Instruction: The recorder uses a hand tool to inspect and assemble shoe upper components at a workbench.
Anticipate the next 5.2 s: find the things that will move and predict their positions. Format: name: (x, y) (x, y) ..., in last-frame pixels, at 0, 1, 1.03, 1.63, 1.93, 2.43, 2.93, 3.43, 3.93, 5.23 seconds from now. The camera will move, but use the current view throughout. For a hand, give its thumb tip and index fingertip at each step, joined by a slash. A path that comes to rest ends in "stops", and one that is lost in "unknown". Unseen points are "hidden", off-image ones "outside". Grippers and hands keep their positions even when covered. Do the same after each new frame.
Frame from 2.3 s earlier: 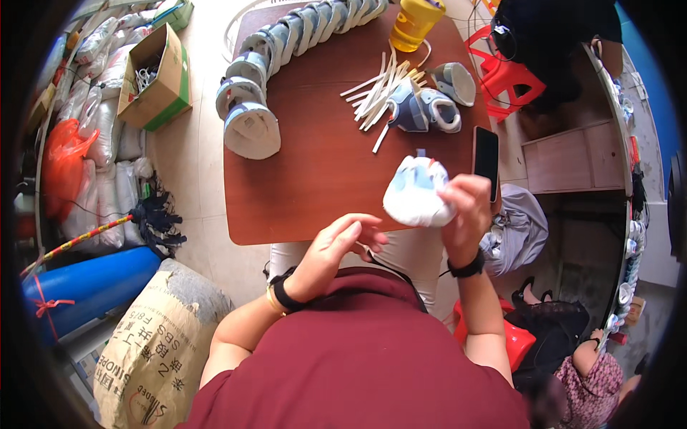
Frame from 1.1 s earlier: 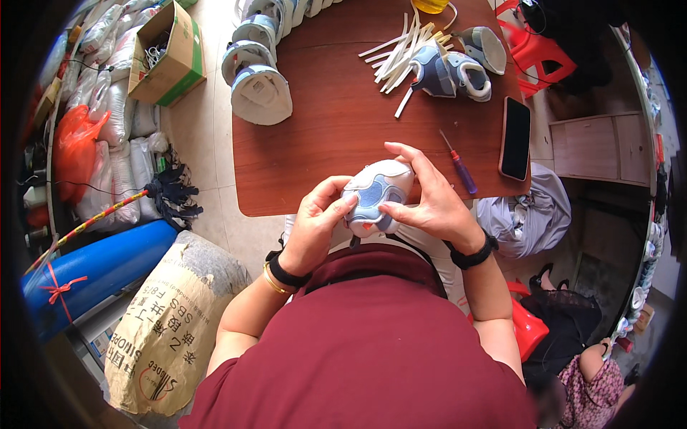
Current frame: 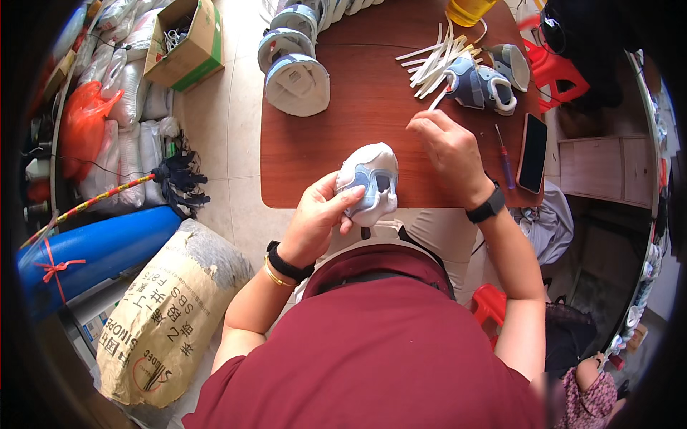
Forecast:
white and light blue shoe upper: (368, 183) (388, 199) (388, 199) (383, 190) (378, 188) (382, 182) (391, 173) (391, 177) (390, 178) (390, 170)
white elastic lace strip: (438, 99) (400, 212) (400, 212) (417, 206) (405, 200) (400, 187) (423, 175) (401, 178) (401, 179) hidden
small red and purple screwdriver: (505, 161) (505, 161) (505, 161) (505, 161) (508, 135) (431, 211) (439, 193) (428, 193) (427, 193) hidden
left hand: (358, 188)/(364, 176) (386, 215)/(389, 199) (388, 213)/(389, 200) (378, 199)/(378, 184) (373, 194)/(374, 177) (378, 185)/(376, 172) (385, 172)/(385, 162) (386, 182)/(387, 169) (386, 182)/(387, 169) (381, 175)/(377, 177)
right hand: (421, 136)/(414, 123) (405, 212)/(406, 210) (404, 212)/(406, 210) (442, 173)/(447, 169) (507, 151)/(512, 139) (420, 217)/(409, 201) (435, 196)/(430, 182) (422, 196)/(415, 185) (420, 199)/(415, 187) (405, 191)/(402, 184)

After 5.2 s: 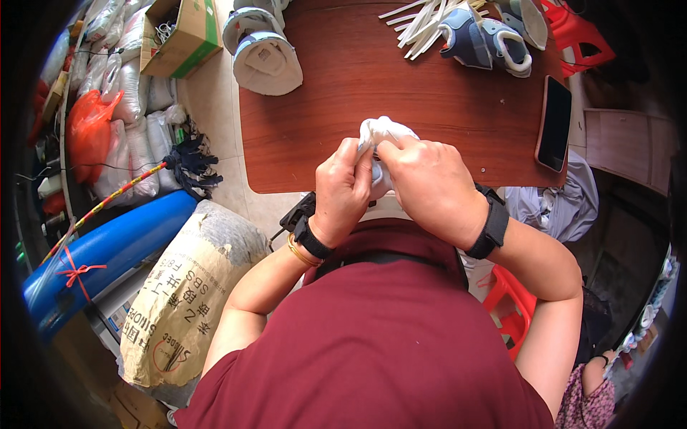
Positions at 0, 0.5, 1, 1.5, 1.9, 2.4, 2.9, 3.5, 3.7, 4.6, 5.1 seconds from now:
white and light blue shoe upper: (380, 145) (373, 149) (366, 145) (376, 147) (374, 146) (370, 145) (373, 145) (376, 144) (370, 138) (417, 190) (387, 188)
white elastic lace strip: hidden hidden hidden hidden (467, 161) (468, 155) (373, 144) (467, 149) (457, 148) hidden hidden
small red and purple screwdriver: hidden hidden hidden (384, 157) (384, 158) (386, 159) (387, 161) (395, 158) (376, 154) (477, 185) (443, 189)
left hand: (371, 151)/(367, 153) (363, 151)/(361, 153) (360, 149)/(361, 148) (363, 146)/(366, 142) (359, 148)/(358, 146) (353, 148)/(353, 144) (355, 142)/(358, 136) (360, 149)/(361, 141) (355, 150)/(355, 144) (389, 210)/(403, 204) (381, 221)/(398, 220)
right hand: (398, 169)/(394, 161) (388, 163)/(388, 150) (380, 158)/(378, 148) (415, 162)/(392, 148) (382, 165)/(371, 147) (382, 158)/(368, 146) (409, 171)/(393, 151) (400, 174)/(383, 152) (390, 174)/(377, 154) (449, 169)/(432, 156) (414, 215)/(416, 197)

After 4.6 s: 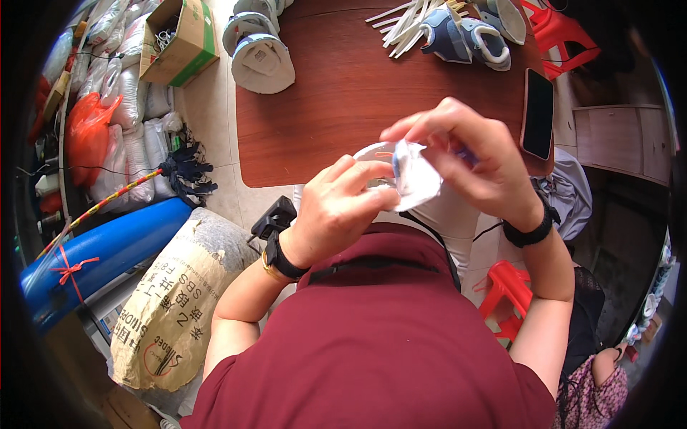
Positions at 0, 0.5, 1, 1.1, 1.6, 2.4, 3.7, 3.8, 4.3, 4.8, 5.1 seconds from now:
white and light blue shoe upper: (403, 174) (374, 175) (373, 188) (374, 190) (380, 189) (376, 158) (345, 152) (343, 157) (349, 166) (349, 146) (355, 149)
white elastic lace strip: hidden hidden hidden hidden (402, 197) hidden (382, 145) (376, 145) (379, 148) (352, 120) (377, 127)
small red and purple screwdriver: (455, 150) (427, 167) (419, 178) (415, 186) (434, 174) (426, 166) (403, 215) (396, 216) (409, 208) (423, 199) (408, 205)
left hand: (378, 199)/(390, 191) (370, 209)/(386, 206) (377, 220)/(390, 223) (376, 223)/(389, 226) (369, 222)/(383, 221) (378, 201)/(393, 192) (338, 148)/(342, 142) (334, 152)/(340, 146) (339, 169)/(358, 162) (325, 154)/(346, 148) (344, 170)/(359, 155)
right hand: (431, 149)/(414, 134) (402, 200)/(403, 183) (398, 210)/(404, 203) (399, 211)/(407, 207) (414, 184)/(419, 190) (396, 181)/(397, 172) (383, 209)/(373, 191) (377, 205)/(369, 186) (391, 187)/(381, 173) (404, 190)/(396, 171) (388, 193)/(381, 174)

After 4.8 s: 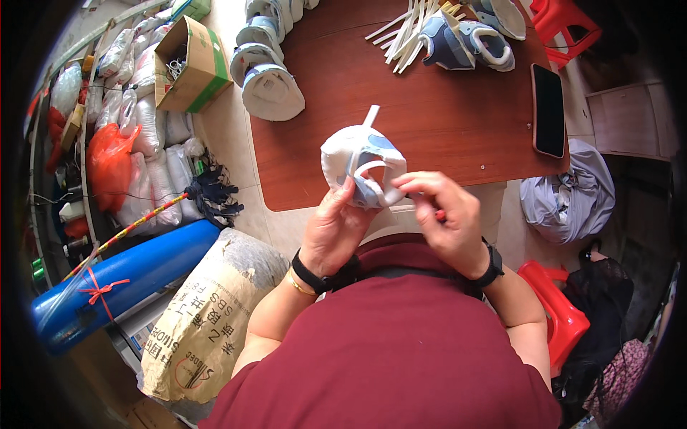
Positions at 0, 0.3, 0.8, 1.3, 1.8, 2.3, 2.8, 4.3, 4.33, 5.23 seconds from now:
white and light blue shoe upper: (362, 165) (367, 168) (373, 171) (370, 179) (371, 190) (370, 192) (371, 178) (374, 176) stops
white elastic lace strip: (362, 139) (386, 145) (398, 160) (390, 169) (389, 172) (377, 177) (417, 187) (385, 199) stops
small red and purple screwdriver: (436, 212) (422, 219) (419, 203) (414, 206) (414, 203) (415, 206) (434, 205) (427, 220) (427, 220) (421, 214)
left hand: (339, 175)/(360, 167) (358, 189)/(372, 173) (372, 203)/(377, 185) (350, 196)/(334, 173) (374, 206)/(364, 166) (359, 199)/(357, 178) (364, 190)/(366, 170) (370, 196)/(367, 170) (370, 195)/(367, 170) (374, 192)/(369, 172)
right hand: (417, 205)/(407, 187) (402, 208)/(393, 192) (392, 200)/(398, 183) (385, 209)/(392, 186) (393, 215)/(379, 189) (392, 215)/(384, 191) (398, 202)/(399, 193) (396, 213)/(395, 218) (396, 213)/(395, 217) (392, 209)/(398, 213)

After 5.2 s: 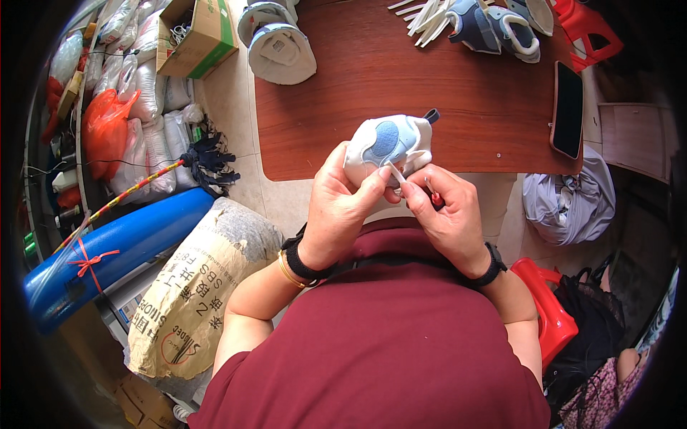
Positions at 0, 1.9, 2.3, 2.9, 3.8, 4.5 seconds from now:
white and light blue shoe upper: (388, 146) (383, 146) (387, 130) (375, 123) (367, 115) (367, 119)
white elastic lace strip: (396, 174) (407, 166) (392, 147) (375, 138) hidden hidden
small red and purple screwdriver: (435, 197) (402, 181) (387, 156) (379, 146) (366, 124) (386, 145)
left hand: (388, 168)/(383, 147) (379, 175)/(378, 159) (379, 147)/(380, 137) (365, 141)/(366, 133) (357, 136)/(356, 128) (358, 136)/(358, 129)
right hand: (404, 189)/(410, 194) (411, 192)/(404, 190) (396, 162)/(394, 172) (382, 152)/(388, 165) (377, 164)/(384, 159) (388, 162)/(384, 150)

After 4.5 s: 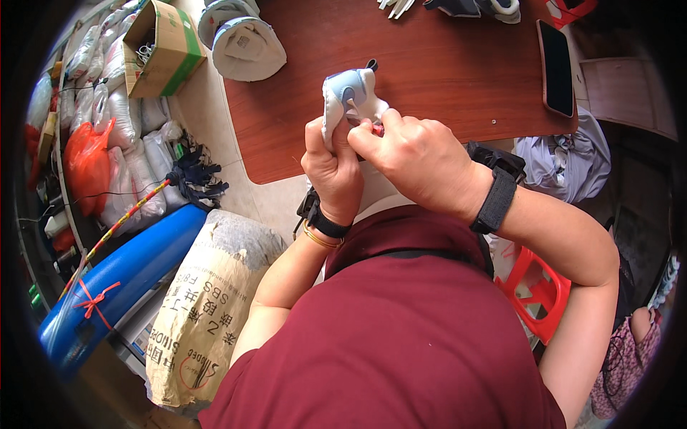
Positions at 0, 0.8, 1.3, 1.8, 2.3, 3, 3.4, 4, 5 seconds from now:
white and light blue shoe upper: (350, 103) (345, 98) (349, 123) (385, 152) (400, 151) (381, 140) (387, 146) (385, 139) (389, 136)
white elastic lace strip: hidden hidden (353, 123) (400, 162) (401, 104) (390, 158) (410, 160) (407, 150) (403, 157)
small red and purple screwdriver: (375, 128) (434, 126) (491, 129) (423, 142) (429, 72) (507, 97) (439, 135) (460, 128) (435, 162)
left hand: (344, 123)/(342, 115) (347, 125)/(347, 117) (341, 158)/(363, 142) (390, 183)/(405, 180) (386, 177)/(383, 168) (355, 148)/(369, 128) (383, 147)/(398, 132) (380, 144)/(391, 129) (397, 162)/(394, 133)
right hand: (380, 145)/(374, 133) (359, 128)/(357, 117) (483, 150)/(482, 133) (408, 169)/(400, 155) (404, 87)/(404, 91) (472, 95)/(464, 83) (417, 138)/(414, 126) (425, 139)/(421, 134) (417, 168)/(419, 158)

